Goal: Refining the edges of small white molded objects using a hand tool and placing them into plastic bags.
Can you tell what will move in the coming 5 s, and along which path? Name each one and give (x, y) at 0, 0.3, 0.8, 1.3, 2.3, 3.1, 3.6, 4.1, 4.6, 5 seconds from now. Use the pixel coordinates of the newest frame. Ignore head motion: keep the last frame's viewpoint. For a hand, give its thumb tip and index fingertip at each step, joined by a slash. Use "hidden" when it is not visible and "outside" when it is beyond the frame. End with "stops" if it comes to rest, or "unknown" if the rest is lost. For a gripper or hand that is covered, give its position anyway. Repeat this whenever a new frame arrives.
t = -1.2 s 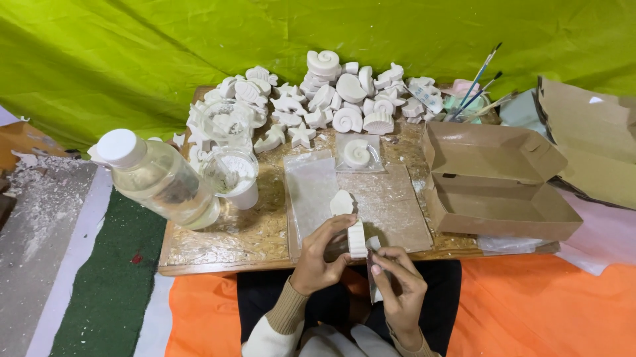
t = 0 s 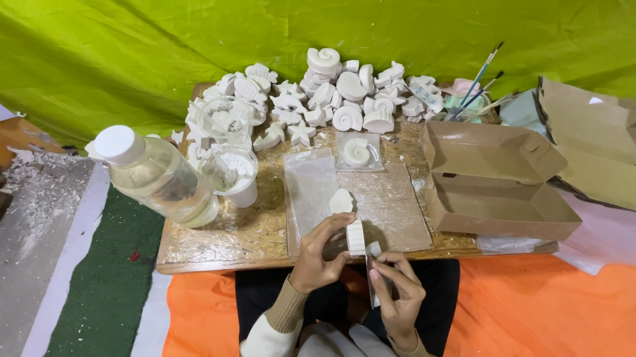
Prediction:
folded sandpaper strip: (373, 274) (371, 275) (383, 271) (365, 267) (365, 265) (369, 268) (371, 261) stops
left hand: (349, 256)/(353, 220) (352, 255)/(351, 218) (354, 252)/(348, 214) (341, 255)/(351, 217) (343, 257)/(352, 217) (344, 257)/(355, 223) (345, 257)/(358, 229) (348, 256)/(358, 232) (343, 252)/(356, 233) (342, 250)/(351, 230)
right hand: (371, 275)/(367, 264) (368, 277)/(364, 266) (378, 271)/(378, 258) (358, 275)/(361, 265) (361, 272)/(362, 264) (366, 271)/(365, 259) (367, 264)/(368, 252) stops

